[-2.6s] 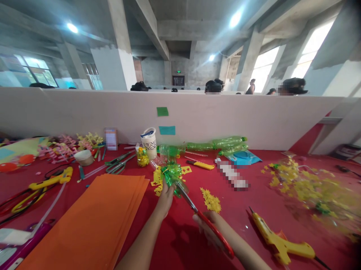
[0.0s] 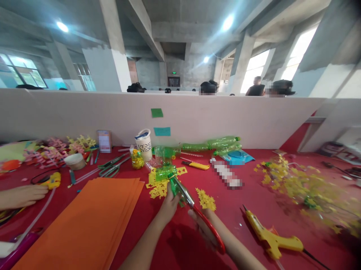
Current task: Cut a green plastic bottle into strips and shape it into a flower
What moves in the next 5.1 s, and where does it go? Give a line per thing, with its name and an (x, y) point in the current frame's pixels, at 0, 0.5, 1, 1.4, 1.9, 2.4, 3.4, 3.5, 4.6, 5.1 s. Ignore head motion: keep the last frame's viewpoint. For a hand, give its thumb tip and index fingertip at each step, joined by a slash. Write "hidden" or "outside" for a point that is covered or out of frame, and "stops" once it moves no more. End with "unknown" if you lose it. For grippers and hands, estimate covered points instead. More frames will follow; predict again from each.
green plastic bottle top cut into strips: (171, 181) (163, 179) (164, 179) (165, 179) (164, 179) (164, 179) (164, 178) (164, 178) (165, 179) (167, 180)
left hand: (179, 190)/(174, 179) (160, 181)/(160, 176) (163, 183)/(165, 179) (165, 182)/(167, 181) (165, 182)/(164, 180) (167, 182)/(165, 180) (166, 184)/(163, 178) (166, 183)/(163, 178) (167, 185)/(162, 175) (172, 187)/(166, 175)
right hand: (186, 211)/(194, 229) (190, 219)/(200, 230) (191, 218)/(202, 229) (190, 213)/(197, 230) (190, 220)/(200, 233) (189, 222)/(202, 232) (187, 220)/(204, 234) (187, 220)/(203, 234) (184, 220)/(197, 233) (189, 212)/(197, 235)

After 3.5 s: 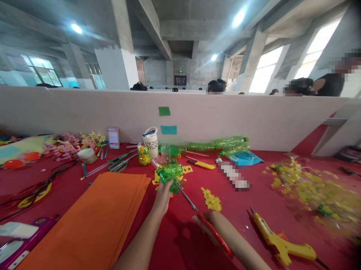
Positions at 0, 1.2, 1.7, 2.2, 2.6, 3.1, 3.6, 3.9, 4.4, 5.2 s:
green plastic bottle top cut into strips: (170, 175) (171, 176) (173, 177) (173, 176) (174, 178) (174, 178) (175, 178) (175, 178) (177, 182) (170, 177)
red-handled scissors: (200, 214) (198, 214) (199, 211) (197, 211) (202, 210) (201, 210) (203, 210) (203, 209) (202, 207) (201, 213)
left hand: (172, 181)/(169, 175) (173, 182)/(168, 173) (178, 184)/(171, 172) (177, 183)/(171, 172) (183, 187)/(176, 174) (182, 186)/(176, 174) (185, 189)/(180, 175) (184, 188)/(178, 175) (181, 186)/(183, 177) (166, 176)/(169, 174)
right hand: (192, 218)/(209, 233) (190, 218)/(203, 232) (195, 210)/(202, 233) (190, 215)/(202, 230) (194, 211)/(204, 229) (193, 212)/(202, 229) (193, 213)/(204, 230) (193, 216)/(205, 229) (197, 205)/(201, 230) (196, 221)/(210, 232)

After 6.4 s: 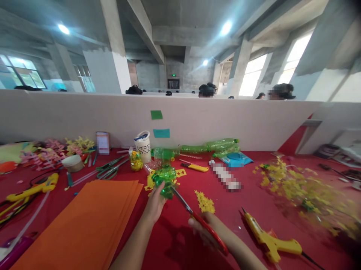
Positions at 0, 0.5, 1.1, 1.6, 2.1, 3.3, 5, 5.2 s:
left hand: (165, 183)/(166, 179) (163, 183)/(162, 177) (162, 183)/(161, 177) (161, 184)/(160, 177) (165, 186)/(162, 179) (166, 187)/(164, 178) (173, 191)/(169, 179) (175, 194)/(171, 181)
right hand: (189, 217)/(198, 236) (189, 220)/(202, 240) (188, 223)/(199, 240) (187, 220)/(197, 242) (187, 221)/(193, 242) (183, 221)/(196, 239) (187, 215)/(187, 232) (187, 214)/(192, 238)

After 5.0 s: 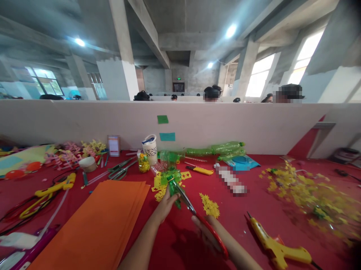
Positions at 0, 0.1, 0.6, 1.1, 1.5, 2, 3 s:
left hand: (178, 192)/(174, 181) (181, 195)/(177, 183) (183, 196)/(180, 181) (180, 195)/(179, 183) (164, 185)/(166, 179) (163, 182)/(167, 181) (169, 185)/(168, 181)
right hand: (192, 215)/(192, 232) (192, 214)/(197, 237) (191, 218)/(198, 237) (193, 212)/(199, 237) (198, 217)/(209, 222) (194, 223)/(206, 227) (190, 231)/(204, 235)

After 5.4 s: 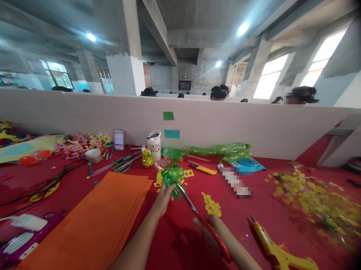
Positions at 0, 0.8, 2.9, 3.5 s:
right hand: (194, 217)/(205, 234) (194, 217)/(203, 235) (197, 221)/(210, 229) (196, 226)/(212, 232)

